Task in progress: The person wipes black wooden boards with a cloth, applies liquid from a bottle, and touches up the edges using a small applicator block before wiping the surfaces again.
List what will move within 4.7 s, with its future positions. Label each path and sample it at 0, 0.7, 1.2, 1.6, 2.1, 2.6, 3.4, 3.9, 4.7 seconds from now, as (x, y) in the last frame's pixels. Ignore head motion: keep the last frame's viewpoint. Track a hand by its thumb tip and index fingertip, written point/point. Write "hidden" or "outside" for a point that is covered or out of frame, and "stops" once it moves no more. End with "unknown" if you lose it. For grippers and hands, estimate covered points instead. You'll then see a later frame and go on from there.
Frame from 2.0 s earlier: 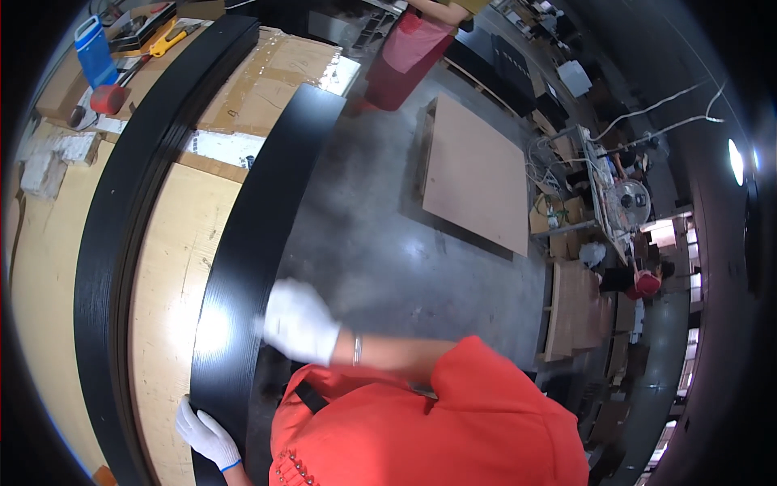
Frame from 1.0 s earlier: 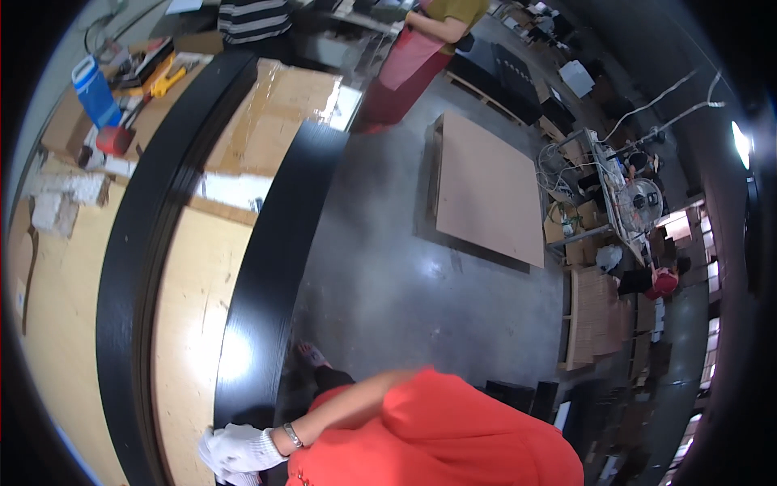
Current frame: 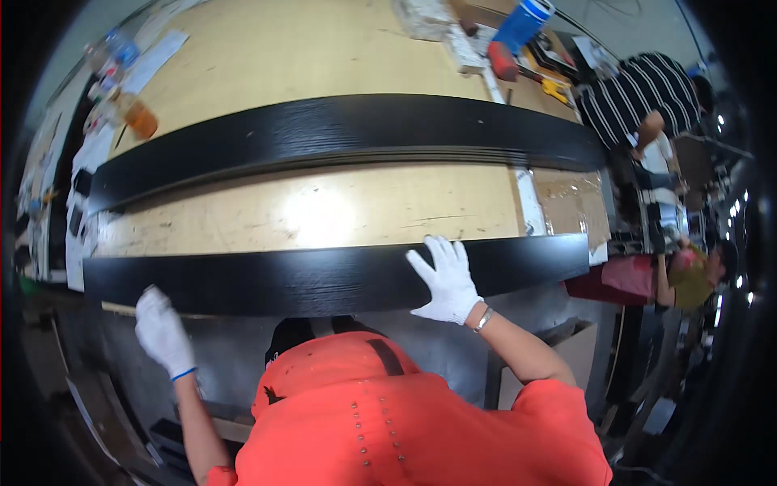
white crumpled cloth: (151, 304) (186, 280) (318, 275) (322, 250) (324, 245) (356, 252) hidden hidden (333, 256)
left hand: (170, 300)/(174, 297) (183, 272)/(171, 254) (307, 258)/(314, 253) (311, 259)/(311, 230) (286, 269)/(293, 249) (288, 262)/(300, 251) (380, 243)/(373, 226) (398, 233)/(388, 215) (347, 250)/(337, 233)
right hand: (415, 308)/(410, 253) (427, 331)/(424, 319) (352, 317)/(372, 282) (312, 256)/(313, 244) (349, 227)/(350, 220) (366, 243)/(361, 232) (416, 246)/(419, 225) (448, 236)/(451, 215) (387, 274)/(383, 239)

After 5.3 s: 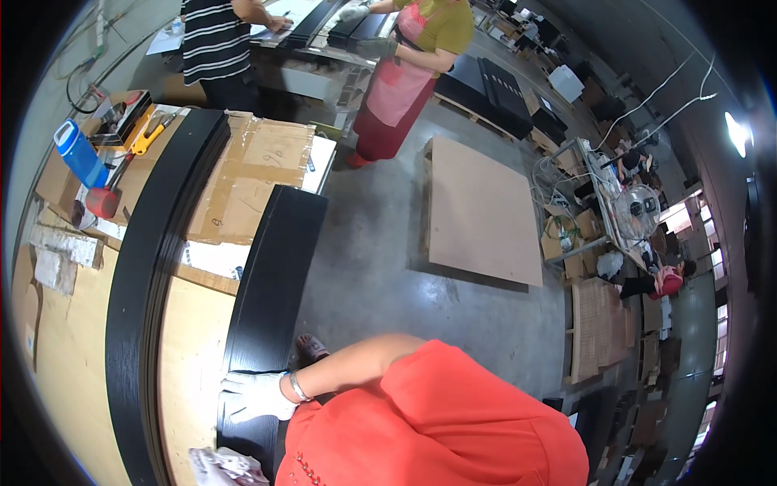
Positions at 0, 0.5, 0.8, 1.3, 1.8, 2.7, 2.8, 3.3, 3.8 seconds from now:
white crumpled cloth: (226, 465) (248, 292) (247, 290) (255, 219) (246, 181) outside outside hidden hidden
left hand: (200, 450)/(203, 447) (243, 300)/(245, 284) (248, 272)/(248, 272) (260, 218)/(258, 213) (252, 175)/(242, 180) outside outside unknown
right hand: (278, 417)/(234, 418) (263, 430)/(232, 425) (254, 431)/(233, 423) (239, 435)/(219, 422) (243, 441)/(223, 434) (280, 403)/(237, 407) (283, 400)/(237, 404) (289, 409)/(247, 388) (309, 457)/(283, 442)

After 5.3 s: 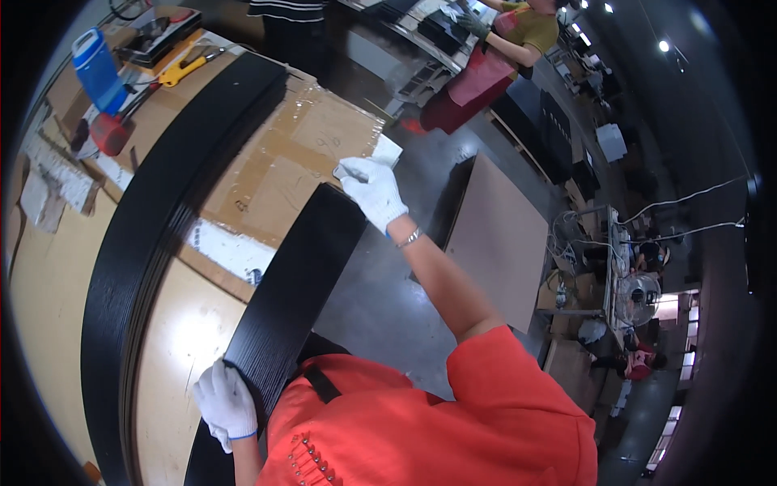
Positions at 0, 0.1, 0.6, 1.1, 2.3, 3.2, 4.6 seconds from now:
white crumpled cloth: (220, 434) (220, 437) (218, 438) (218, 439) (219, 440) (216, 441) outside
small dark applicator block: (356, 175) (351, 173) (328, 191) (324, 193) (347, 206) (370, 228) (204, 436)
left hand: (227, 373)/(218, 361) (224, 376)/(217, 364) (221, 384)/(213, 372) (220, 385)/(213, 373) (218, 385)/(210, 374) (215, 384)/(206, 373) outside
right hand: (338, 181)/(336, 170) (343, 178)/(340, 166) (328, 187)/(321, 182) (329, 185)/(320, 178) (341, 199)/(338, 196) (376, 222)/(375, 210) (229, 457)/(202, 444)

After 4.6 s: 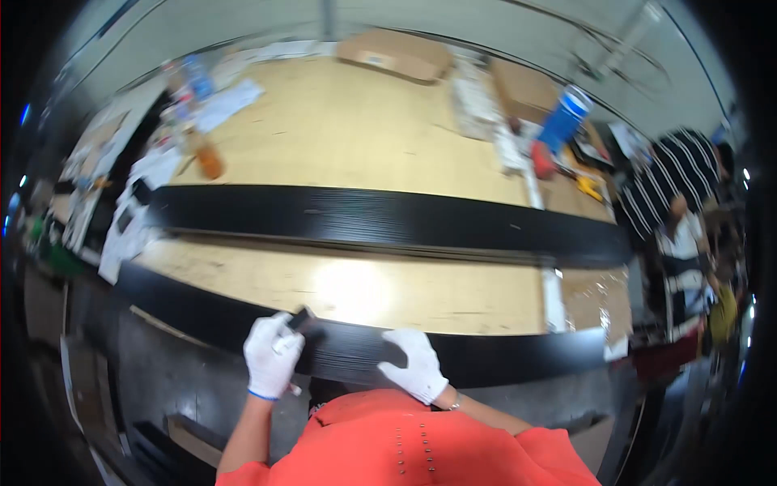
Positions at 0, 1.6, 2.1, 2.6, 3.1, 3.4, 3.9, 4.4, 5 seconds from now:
white crumpled cloth: (284, 346) (316, 337) (512, 344) (580, 347) (605, 337) (441, 325) (471, 325) (513, 316) (504, 317)
left hand: (291, 339)/(283, 320) (280, 323)/(282, 304) (305, 327)/(307, 309) (298, 324)/(299, 308) (288, 321)/(284, 305) (408, 335)/(410, 295) (503, 335)/(519, 321) (541, 317)/(537, 315) (517, 321)/(513, 317)
right hand: (381, 365)/(385, 335) (322, 346)/(318, 326) (520, 354)/(520, 343) (589, 330)/(592, 324) (611, 320)/(611, 317) (476, 341)/(478, 311) (425, 377)/(426, 367) (420, 367)/(421, 353) (429, 371)/(428, 352)

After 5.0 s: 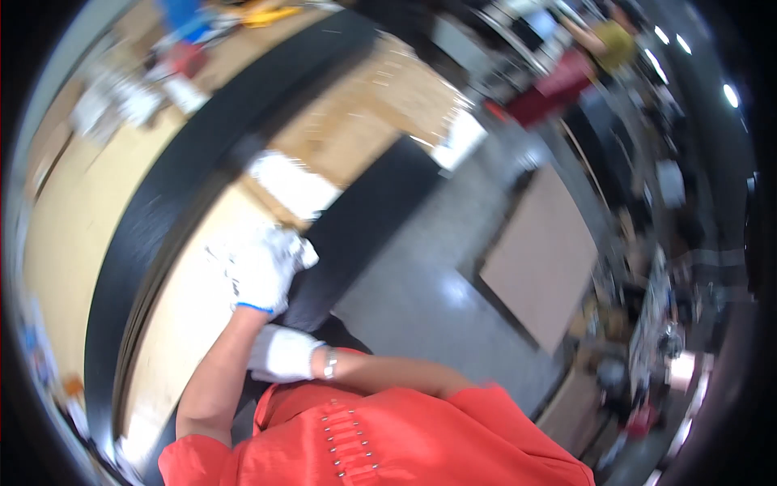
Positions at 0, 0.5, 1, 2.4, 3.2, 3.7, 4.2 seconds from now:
white crumpled cloth: (273, 255) (191, 376) (155, 438) (143, 435) hidden hidden hidden
long black wooden board: (277, 340) (277, 340) (277, 340) (272, 315) (277, 258) (278, 265) (279, 285)
left hand: (291, 244)/(288, 240) (208, 401)/(192, 390) (168, 449)/(166, 443) (158, 429)/(153, 411) (184, 343)/(185, 316) (180, 346)/(178, 321) (176, 384)/(168, 361)
right hand: (258, 375)/(242, 361) (267, 388)/(221, 367) (288, 373)/(239, 365) (219, 363)/(226, 338) (189, 343)/(179, 323) (193, 355)/(191, 340) (199, 383)/(195, 367)

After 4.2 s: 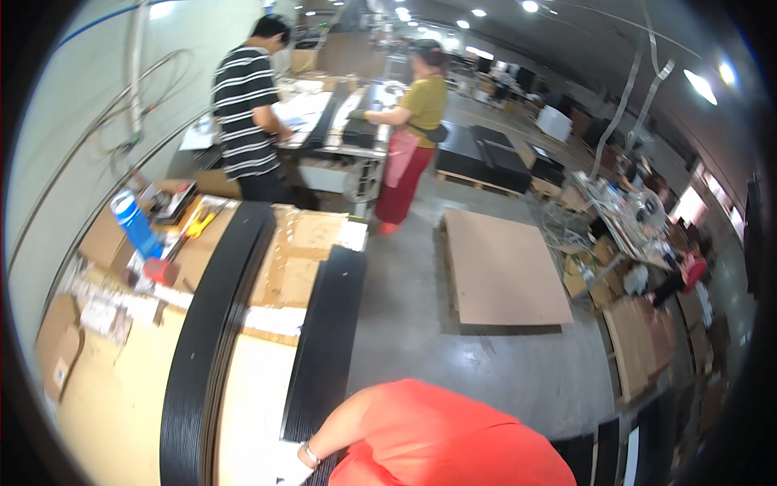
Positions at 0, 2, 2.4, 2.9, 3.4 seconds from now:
long black wooden board: (311, 419) outside outside (198, 437) (191, 470)
left hand: (258, 477)/(245, 462) outside outside outside outside
right hand: outside (285, 461)/(297, 444) (264, 475)/(278, 456) (164, 409)/(176, 393) (175, 387)/(171, 372)

